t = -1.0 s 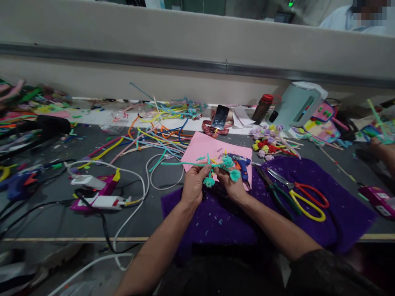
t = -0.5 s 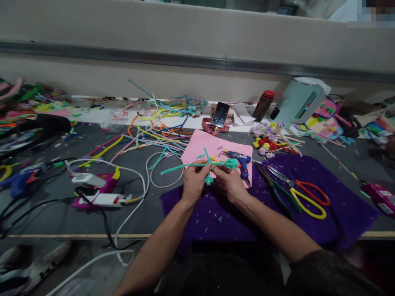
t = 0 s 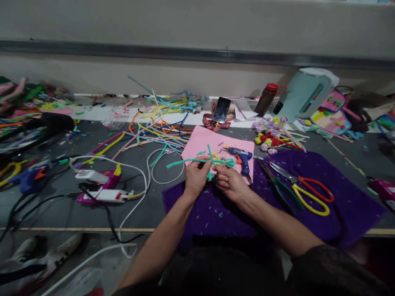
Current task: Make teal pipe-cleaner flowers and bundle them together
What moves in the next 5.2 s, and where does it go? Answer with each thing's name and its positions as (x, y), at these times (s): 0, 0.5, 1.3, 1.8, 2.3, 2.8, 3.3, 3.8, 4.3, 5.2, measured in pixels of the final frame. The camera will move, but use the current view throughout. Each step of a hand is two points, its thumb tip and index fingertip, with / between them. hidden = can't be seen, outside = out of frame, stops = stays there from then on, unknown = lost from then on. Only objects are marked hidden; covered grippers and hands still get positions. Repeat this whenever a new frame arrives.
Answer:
bunch of teal pipe-cleaner flowers: (212, 162) (208, 162) (222, 180) (220, 176) (219, 172) (221, 171) (217, 171) (216, 170) (216, 169) (214, 161)
left hand: (212, 162)/(210, 160) (207, 161)/(207, 160) (221, 180)/(224, 183) (221, 175)/(220, 176) (219, 170)/(217, 173) (215, 163)/(219, 171) (217, 169)/(214, 170) (213, 167)/(211, 165) (215, 166)/(212, 168) (210, 163)/(206, 165)
right hand: (217, 167)/(216, 171) (213, 170)/(212, 175) (222, 166)/(223, 168) (224, 172)/(223, 171) (222, 167)/(222, 167) (223, 165)/(224, 167) (225, 165)/(224, 165) (223, 171)/(221, 176) (220, 178)/(219, 176) (227, 176)/(221, 170)

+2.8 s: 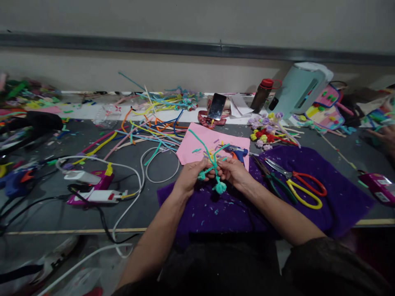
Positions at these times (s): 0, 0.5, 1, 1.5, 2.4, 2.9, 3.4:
bunch of teal pipe-cleaner flowers: (215, 169) (212, 169) (210, 168) (211, 167) (208, 159) (205, 162) (208, 167)
left hand: (209, 160)/(214, 168) (212, 167)/(209, 168) (207, 165)/(205, 163) (209, 164)/(207, 166) (204, 161)/(201, 163) (209, 166)/(209, 160) (211, 165)/(210, 166)
right hand: (217, 162)/(219, 164) (220, 162)/(218, 162) (217, 169)/(215, 173) (214, 176)/(214, 174) (222, 174)/(216, 167) (212, 182)/(207, 174) (216, 163)/(213, 164)

